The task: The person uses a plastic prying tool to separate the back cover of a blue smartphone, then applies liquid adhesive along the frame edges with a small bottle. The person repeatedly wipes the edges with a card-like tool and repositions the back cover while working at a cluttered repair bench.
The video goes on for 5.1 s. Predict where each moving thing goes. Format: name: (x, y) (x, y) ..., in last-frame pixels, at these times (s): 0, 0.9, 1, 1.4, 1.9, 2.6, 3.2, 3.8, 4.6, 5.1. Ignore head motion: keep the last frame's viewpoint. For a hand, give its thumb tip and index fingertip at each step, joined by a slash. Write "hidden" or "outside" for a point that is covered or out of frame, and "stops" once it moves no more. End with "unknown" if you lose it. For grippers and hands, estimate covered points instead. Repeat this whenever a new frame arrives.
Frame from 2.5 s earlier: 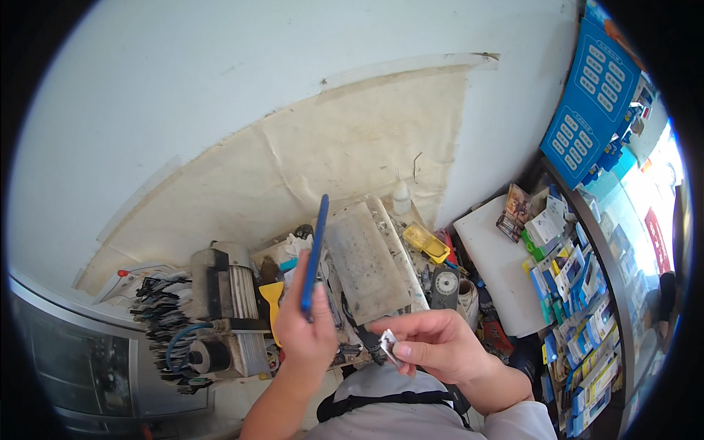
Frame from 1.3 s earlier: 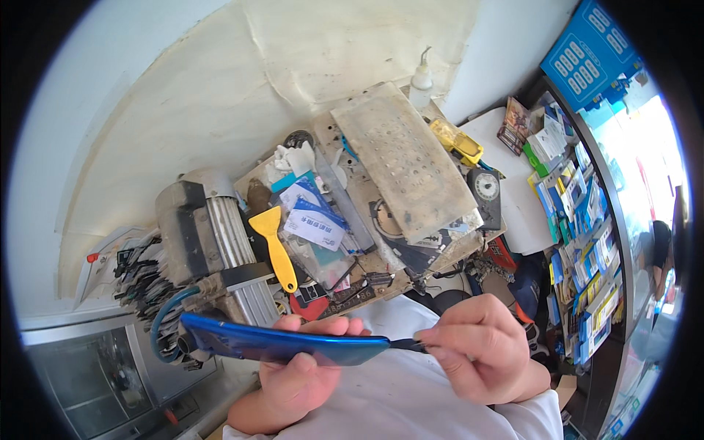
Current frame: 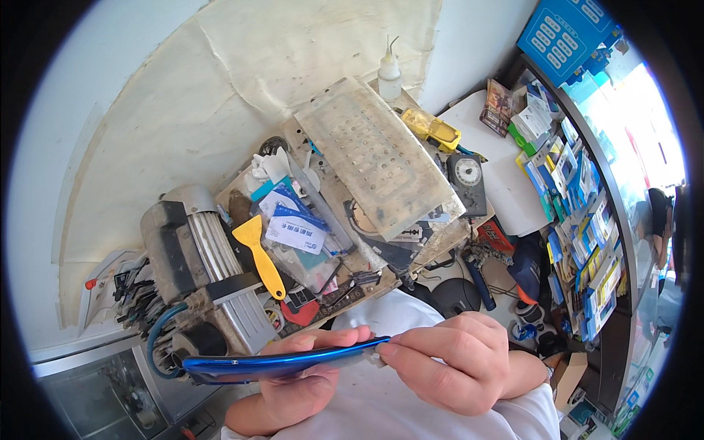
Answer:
blue smartphone: (284, 362) (291, 363) (291, 364) (293, 369) (292, 371) (297, 363) (298, 371) (296, 363) (305, 350) (293, 336)
metal razor blade: (375, 354) (383, 351) (383, 352) (385, 356) (380, 354) (388, 355) (386, 359) (380, 350) (386, 363) (376, 350)
left hand: (325, 385)/(296, 339) (332, 385)/(316, 340) (332, 386)/(317, 343) (333, 385)/(319, 344) (333, 386)/(324, 343) (334, 387)/(329, 342) (344, 386)/(339, 352) (340, 381)/(331, 343) (345, 383)/(345, 336) (308, 355)/(314, 314)
right hand: (404, 362)/(395, 344) (399, 350)/(395, 346) (400, 354)/(397, 349) (405, 363)/(398, 353) (404, 363)/(396, 349) (408, 352)/(407, 354) (405, 357)/(406, 357) (400, 354)/(398, 348) (400, 365)/(399, 362) (473, 223)/(473, 176)

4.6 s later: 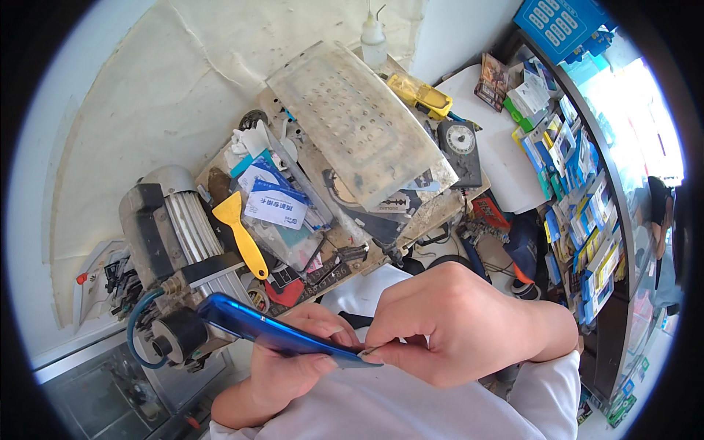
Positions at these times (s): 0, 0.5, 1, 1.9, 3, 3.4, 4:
blue smartphone: (282, 335) (271, 320) (278, 308) (270, 313) (272, 323) (272, 326) (286, 329)
metal razor blade: (371, 350) (360, 335) (358, 312) (372, 331) (375, 342) stops
small squeeze bottle with needle tip: (373, 41) (373, 41) (377, 45) (465, 392) (466, 397) (468, 395) (554, 132)
left hand: (326, 372)/(324, 320) (286, 341)/(293, 295) (295, 324)/(290, 285) (294, 354)/(286, 300) unknown
right hand: (386, 352)/(384, 348) (466, 189)/(465, 135) (380, 62)/(382, 31) (464, 413)/(484, 344) (460, 413)/(480, 355) (464, 414)/(485, 355) (522, 171)/(526, 91)

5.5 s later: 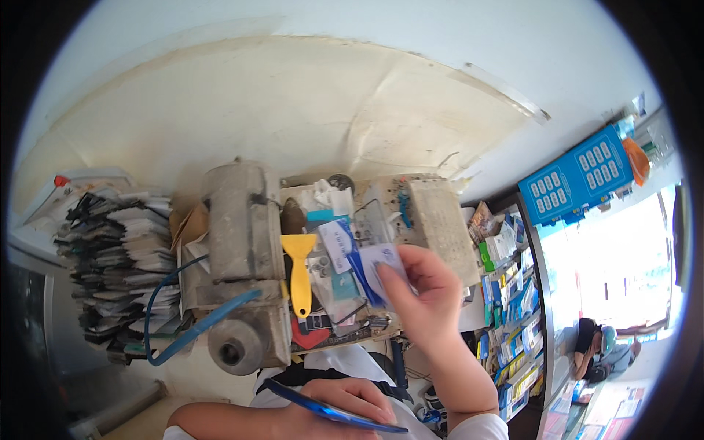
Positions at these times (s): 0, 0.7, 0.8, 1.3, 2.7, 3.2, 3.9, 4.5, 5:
blue smartphone: (330, 412) (367, 338) (375, 340) (370, 350) (353, 344) (362, 345) (363, 349) (369, 349) (372, 346)
metal razor blade: hidden (429, 355) (434, 357) (433, 363) (415, 366) (410, 384) stops
white and blue plastic pry card: (377, 273) (506, 359) (471, 379) (447, 373) (471, 342) (429, 375) stops
left hand: outside/(385, 422) (382, 355)/(385, 324) (388, 365)/(392, 328) (388, 382)/(401, 345) (370, 364)/(372, 331) (386, 366)/(380, 347) (389, 369)/(378, 351) (397, 374)/(381, 358) (396, 371)/(384, 358)
right hand: (387, 272)/(389, 248) (491, 364)/(504, 344) (462, 385)/(479, 363) (438, 378)/(453, 363) (461, 364)/(464, 341) (416, 393)/(424, 387) (410, 399)/(414, 394) (410, 398)/(414, 396) (409, 391)/(415, 389)

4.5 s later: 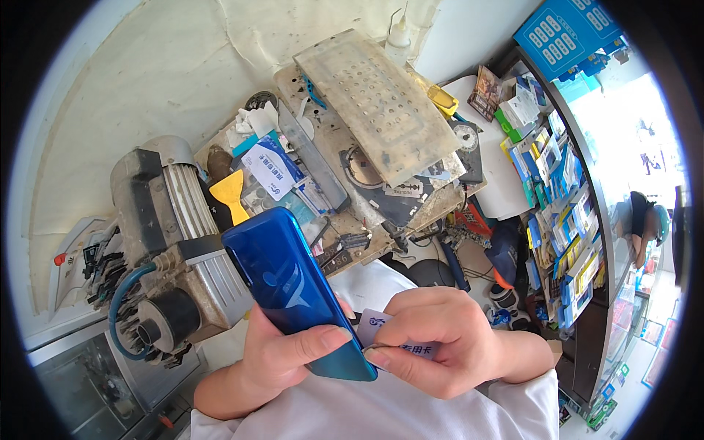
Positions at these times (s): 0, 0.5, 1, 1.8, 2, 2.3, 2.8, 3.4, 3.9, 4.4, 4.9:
blue smartphone: (297, 297) (298, 293) (297, 298) (296, 287) (285, 275) (273, 283) (275, 285) (274, 291) (283, 284) (273, 299) (278, 289)
metal razor blade: (374, 348) (372, 343) (375, 356) (384, 348) (381, 323) (374, 313) (372, 318) (372, 316) (379, 320) stops
white and blue plastic pry card: (396, 334) (395, 329) (395, 342) (422, 317) (467, 322) (399, 335) (395, 335) (394, 331) (405, 338) (394, 340) (391, 340)
left hand: (337, 330)/(331, 302) (334, 326)/(333, 302) (328, 322)/(330, 300) (322, 302)/(322, 294) (312, 288)/(308, 267) (313, 301)/(305, 277) (318, 317)/(302, 276) (327, 324)/(304, 282) (327, 320)/(310, 279) (324, 332)/(315, 301) (330, 320)/(315, 292)
right hand: (381, 357)/(384, 355) (376, 348)/(382, 346) (379, 364)/(386, 359) (407, 349)/(410, 319) (436, 339)/(460, 286) (397, 336)/(399, 318) (396, 335)/(397, 320) (393, 331)/(394, 320) (392, 338)/(395, 325) (388, 341)/(389, 329) (389, 343)/(390, 330)

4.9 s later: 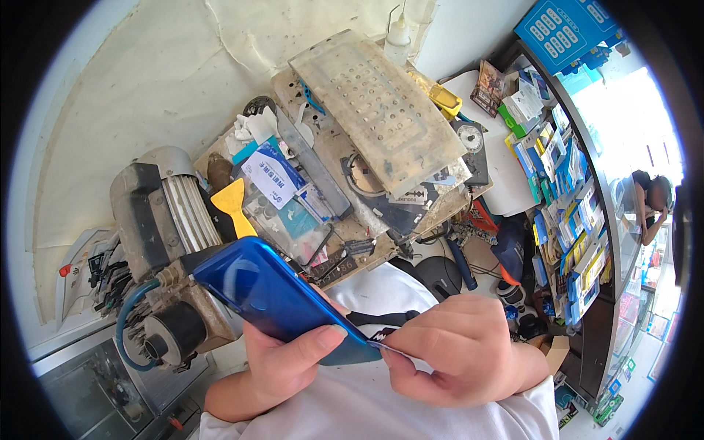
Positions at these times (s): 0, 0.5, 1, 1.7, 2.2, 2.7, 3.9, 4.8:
blue smartphone: (282, 304) (277, 307) (273, 313) (300, 302) (291, 288) (290, 293) (323, 299) (321, 307)
metal razor blade: (382, 334) (370, 329) (370, 341) (370, 355) (380, 328) hidden hidden hidden
white and blue plastic pry card: (396, 351) (390, 342) (380, 343) (393, 327) (396, 290) (398, 304) (403, 342) (400, 339)
left hand: (334, 334)/(320, 305) (329, 325)/(307, 293) (308, 328)/(298, 300) (324, 312)/(317, 276) (300, 282)/(307, 270) (299, 295)/(312, 285) (355, 323)/(348, 289) (365, 341)/(349, 288)
right hand: (394, 353)/(395, 342) (390, 346)/(386, 337) (369, 351)/(365, 343) (383, 348)/(374, 326) (395, 335)/(381, 313) (424, 211)/(436, 213) (381, 350)/(393, 348) (376, 344)/(384, 341)

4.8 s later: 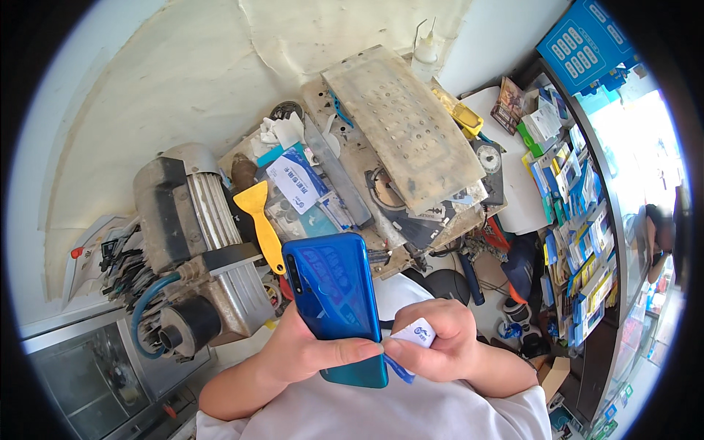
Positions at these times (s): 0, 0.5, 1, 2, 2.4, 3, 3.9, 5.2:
blue smartphone: (336, 311) (336, 313) (329, 304) (329, 288) (327, 287) (311, 271) (310, 253) (295, 280)
white and blue plastic pry card: (408, 346) (407, 343) (404, 340) (409, 349) (411, 354) (408, 359) (368, 364) (380, 356)
left hand: (375, 346)/(364, 295) (375, 354)/(364, 302) (320, 297)/(360, 256) (313, 275)/(352, 239) (313, 276)/(353, 244) (298, 267)/(333, 231) (295, 252)/(332, 214) (270, 285)/(273, 206)
right hand: (385, 350)/(392, 348) (383, 345)/(395, 348) (382, 347)/(382, 340) (385, 356)/(391, 353) (384, 360)/(396, 360) (392, 351)/(404, 357) (351, 357)/(348, 354) (372, 335)/(352, 348)

